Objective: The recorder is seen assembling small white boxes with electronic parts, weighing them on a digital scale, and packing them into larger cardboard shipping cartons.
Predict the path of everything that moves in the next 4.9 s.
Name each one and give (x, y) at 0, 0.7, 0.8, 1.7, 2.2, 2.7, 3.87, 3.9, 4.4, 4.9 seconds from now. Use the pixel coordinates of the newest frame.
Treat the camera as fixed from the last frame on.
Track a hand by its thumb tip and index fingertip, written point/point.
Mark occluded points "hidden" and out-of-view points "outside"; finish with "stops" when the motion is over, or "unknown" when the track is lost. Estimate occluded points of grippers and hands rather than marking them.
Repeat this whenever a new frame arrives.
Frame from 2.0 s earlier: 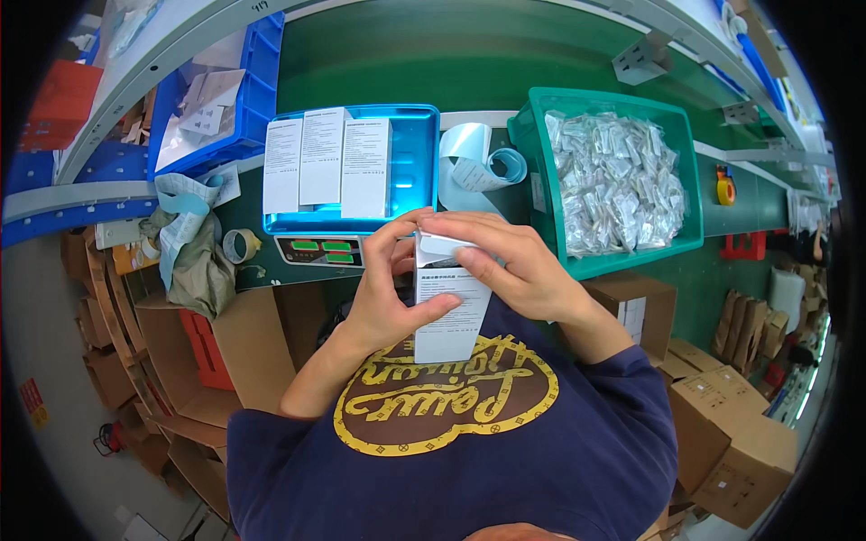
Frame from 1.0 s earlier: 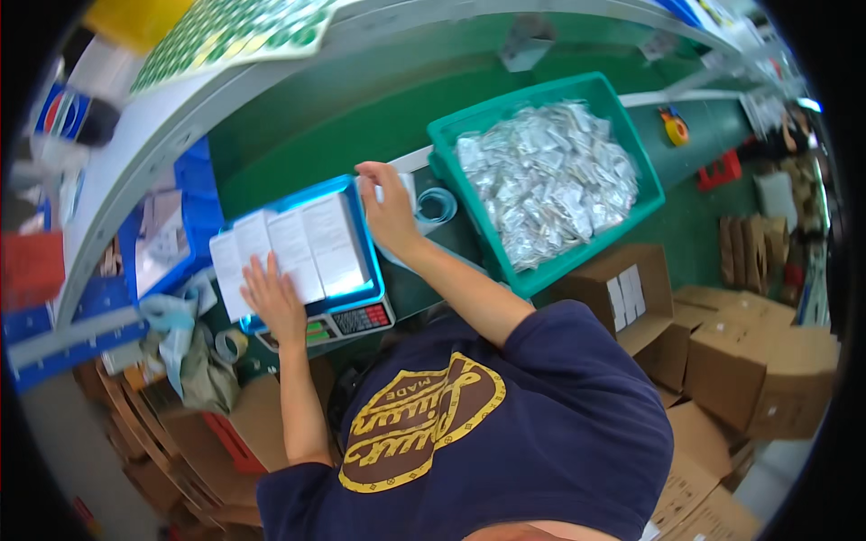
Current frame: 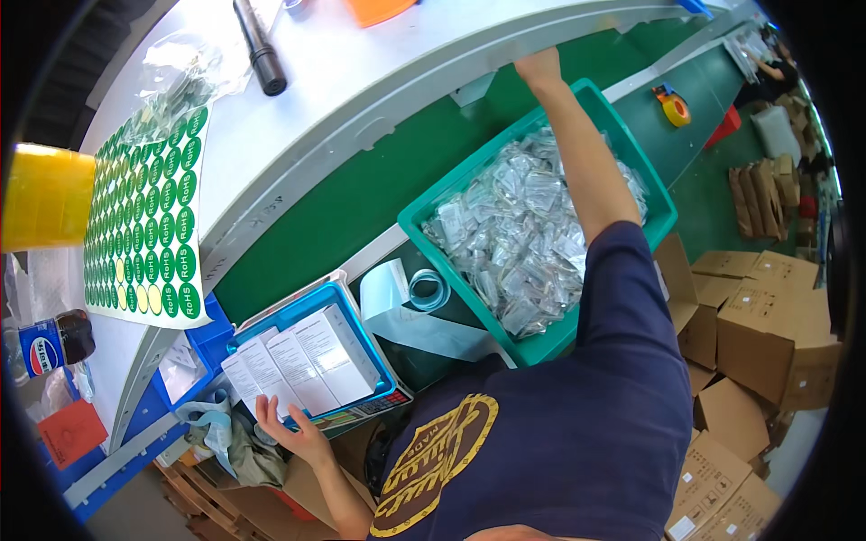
small white product box: (474, 89) (436, 122) (385, 151) (365, 487) (361, 500) (346, 494) hidden hidden hidden hidden
left hand: (289, 406)/(274, 398) (318, 397)/(295, 389) (342, 375)/(315, 364) (386, 473)/(337, 447) (373, 479)/(330, 439) (345, 459)/(307, 418) (608, 375)/(609, 355) (621, 361)/(618, 343) (769, 328)/(769, 314) (804, 335)/(806, 321)
right hand: (504, 35)/(513, 25) (485, 96)/(481, 82) (464, 112)/(452, 101) (366, 477)/(344, 449) (354, 483)/(319, 461) (347, 463)/(324, 446) (725, 355)/(731, 350) (736, 354)/(739, 350) (774, 398)/(778, 396) (788, 400)/(791, 402)

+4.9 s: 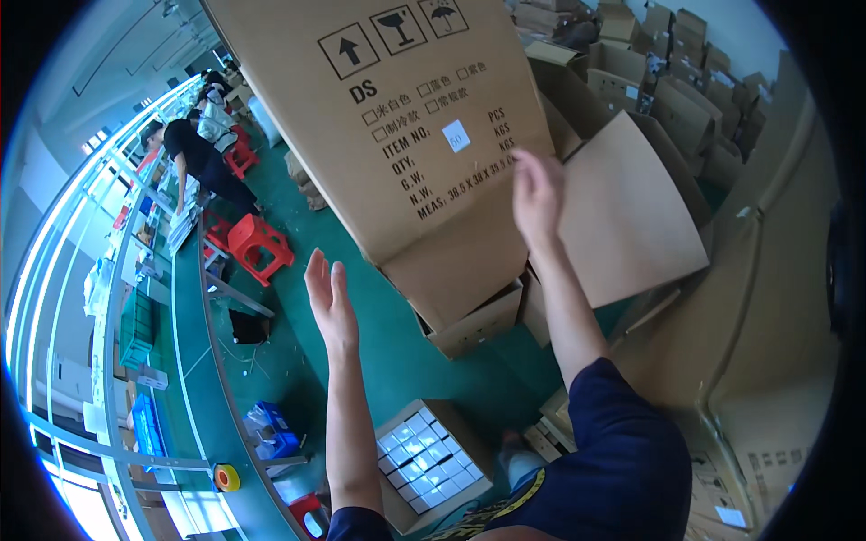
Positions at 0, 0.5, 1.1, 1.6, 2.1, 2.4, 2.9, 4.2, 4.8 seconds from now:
large brown cardboard carton: (392, 108) (383, 82) hidden hidden outside outside outside hidden hidden
left hand: (332, 263)/(316, 250) (368, 216)/(304, 198) unknown
right hand: (517, 159)/(519, 139) (546, 66)/(539, 71) unknown

